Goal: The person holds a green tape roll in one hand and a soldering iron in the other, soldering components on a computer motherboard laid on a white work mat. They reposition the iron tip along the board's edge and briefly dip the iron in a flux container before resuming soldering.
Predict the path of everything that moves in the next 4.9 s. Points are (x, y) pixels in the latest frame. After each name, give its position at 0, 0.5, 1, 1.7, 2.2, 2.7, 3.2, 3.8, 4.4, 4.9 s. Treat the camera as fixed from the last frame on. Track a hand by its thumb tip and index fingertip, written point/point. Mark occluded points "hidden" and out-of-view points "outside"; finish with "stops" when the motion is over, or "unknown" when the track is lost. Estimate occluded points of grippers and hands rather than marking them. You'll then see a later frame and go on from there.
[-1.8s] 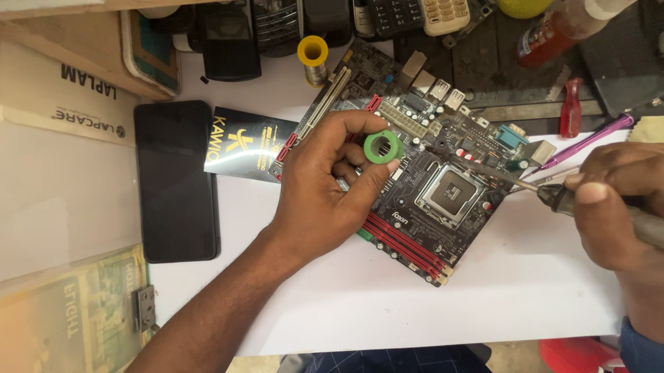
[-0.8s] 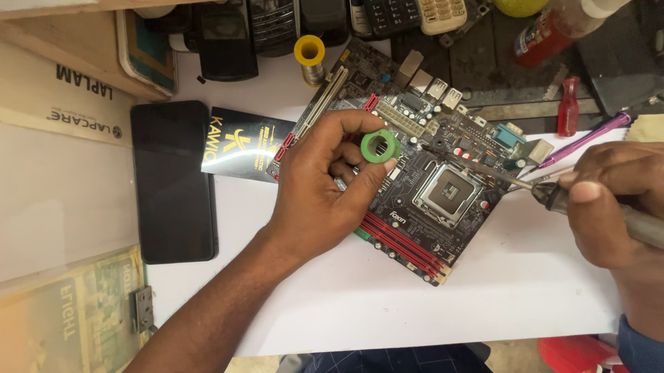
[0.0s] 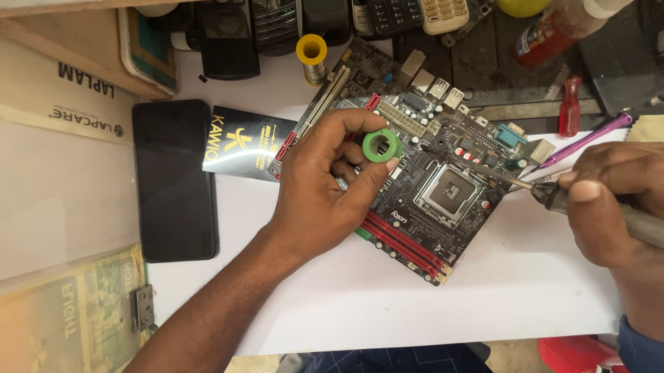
soldering iron with grey handle: (555, 197) (555, 197) (551, 196) (555, 197) (550, 201) (543, 206) (548, 205) (551, 205) (552, 206) (632, 173)
right hand: (576, 175)/(598, 184) (576, 179)/(597, 186) (575, 179)/(594, 181) (574, 178)/(596, 183) (569, 181)/(594, 190) (552, 191)/(585, 201) (567, 186)/(595, 195) (571, 184)/(596, 192) (569, 187)/(593, 192) (626, 166)/(630, 180)

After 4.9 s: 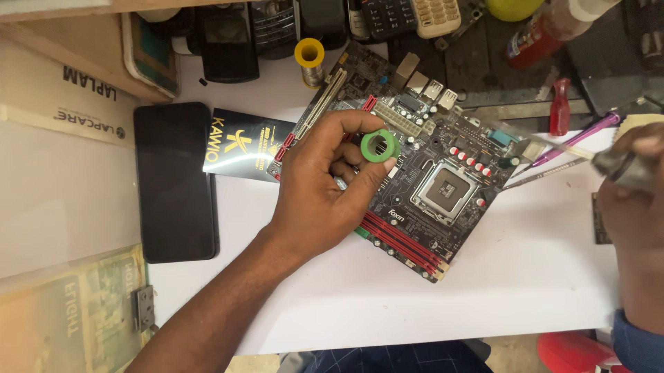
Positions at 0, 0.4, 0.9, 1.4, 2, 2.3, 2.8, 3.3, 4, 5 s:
green solder wire spool: (379, 147) (372, 146) (372, 150) (372, 150) (373, 151) (372, 152) (372, 149) (371, 149) (376, 156) (391, 180)
soldering iron with grey handle: (620, 167) (660, 189) outside outside outside (616, 216) (614, 212) (595, 222) (627, 207) (652, 225)
left hand: (387, 164)/(378, 131) (381, 163)/(372, 133) (383, 163)/(374, 135) (383, 165)/(373, 137) (382, 167)/(373, 137) (382, 168)/(373, 135) (381, 164)/(372, 134) (379, 166)/(370, 133) (386, 173)/(376, 135) (399, 193)/(396, 159)

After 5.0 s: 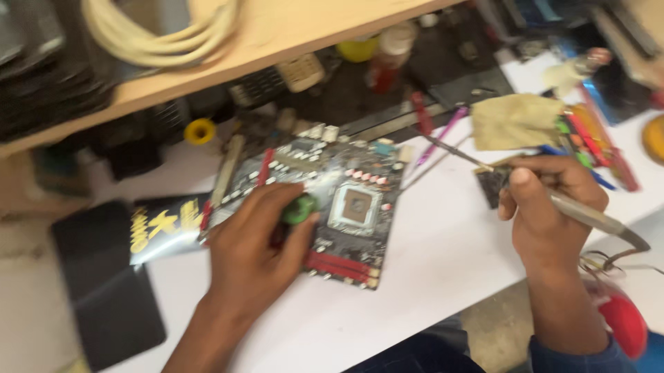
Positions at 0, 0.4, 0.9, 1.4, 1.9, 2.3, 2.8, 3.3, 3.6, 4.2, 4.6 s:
green solder wire spool: (300, 208) (296, 206) (276, 204) (258, 208) (272, 205) (304, 204) (291, 200) (301, 201) (304, 201) (299, 198) (299, 200)
soldering iron with grey handle: (514, 178) outside outside outside outside (607, 213) (532, 187) (499, 181) (498, 180) (494, 140) (547, 105)
left hand: (311, 216)/(297, 190) (304, 213)/(292, 183) (287, 208)/(271, 184) (271, 207)/(259, 187) (282, 211)/(267, 188) (311, 213)/(300, 185) (306, 212)/(297, 178) (312, 217)/(301, 185) (315, 220)/(306, 186) (308, 216)/(296, 184) (312, 218)/(299, 186)
right hand: (528, 172)/(524, 173) outside outside outside outside (644, 190)/(600, 201) (570, 189)/(537, 196) (532, 174)/(502, 191) (532, 173)/(503, 193) (528, 123)/(497, 163) (572, 136)/(549, 155)

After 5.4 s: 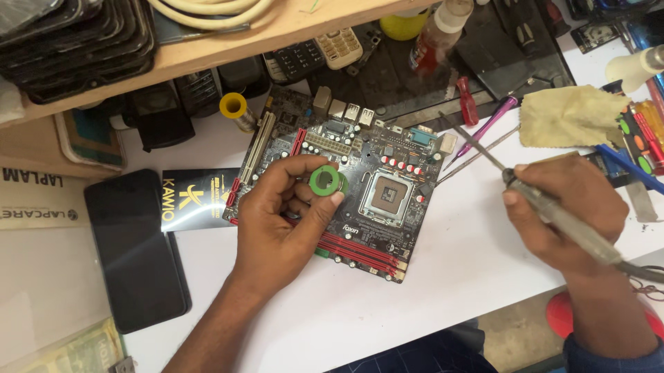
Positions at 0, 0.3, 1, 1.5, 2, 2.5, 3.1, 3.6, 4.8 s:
green solder wire spool: (326, 181) (326, 181) (327, 180) (327, 181) (327, 181) (326, 179) (327, 180) (326, 182) (358, 218)
soldering iron with grey handle: (521, 188) (527, 180) (527, 182) (529, 181) (534, 179) (528, 181) (528, 181) (621, 160) (513, 198)
left hand: (337, 199)/(324, 166) (337, 199)/(325, 166) (336, 199)/(325, 166) (337, 198)/(325, 165) (337, 198)/(326, 166) (336, 198)/(324, 165) (336, 198)/(326, 165) (338, 201)/(326, 168) (364, 243)/(360, 201)
right hand: (511, 183)/(529, 168) (514, 185)/(531, 170) (521, 183)/(537, 169) (523, 183)/(539, 171) (525, 182)/(541, 169) (524, 182)/(540, 170) (525, 185)/(539, 170) (650, 166)/(611, 171) (556, 179)/(503, 207)

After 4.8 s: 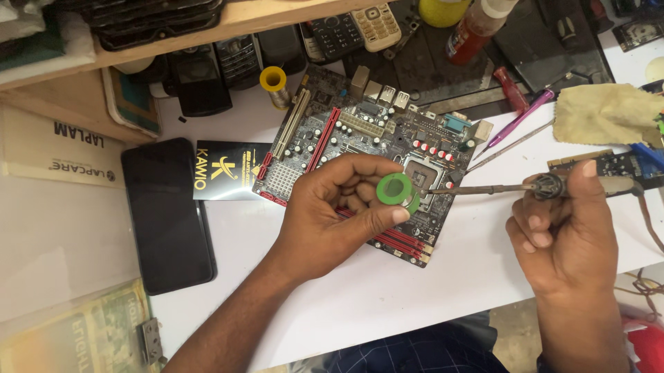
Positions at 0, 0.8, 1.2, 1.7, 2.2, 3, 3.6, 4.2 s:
green solder wire spool: (396, 191) (398, 191) (398, 191) (399, 191) (398, 191) (356, 151) (350, 144) (351, 145)
soldering iron with grey handle: (549, 186) (548, 187) (545, 184) (545, 185) (545, 186) (632, 163) (607, 153) (568, 160)
left hand: (402, 216)/(399, 175) (402, 217)/(399, 174) (401, 217)/(400, 174) (402, 216)/(401, 175) (402, 216)/(399, 174) (367, 169)/(353, 137) (361, 162)/(348, 125) (362, 163)/(350, 128)
right hand: (597, 168)/(537, 195) (598, 166)/(536, 192) (593, 165)/(533, 191) (593, 166)/(534, 190) (592, 162)/(531, 192) (647, 180)/(626, 172) (639, 162)/(606, 154) (588, 169)/(584, 157)

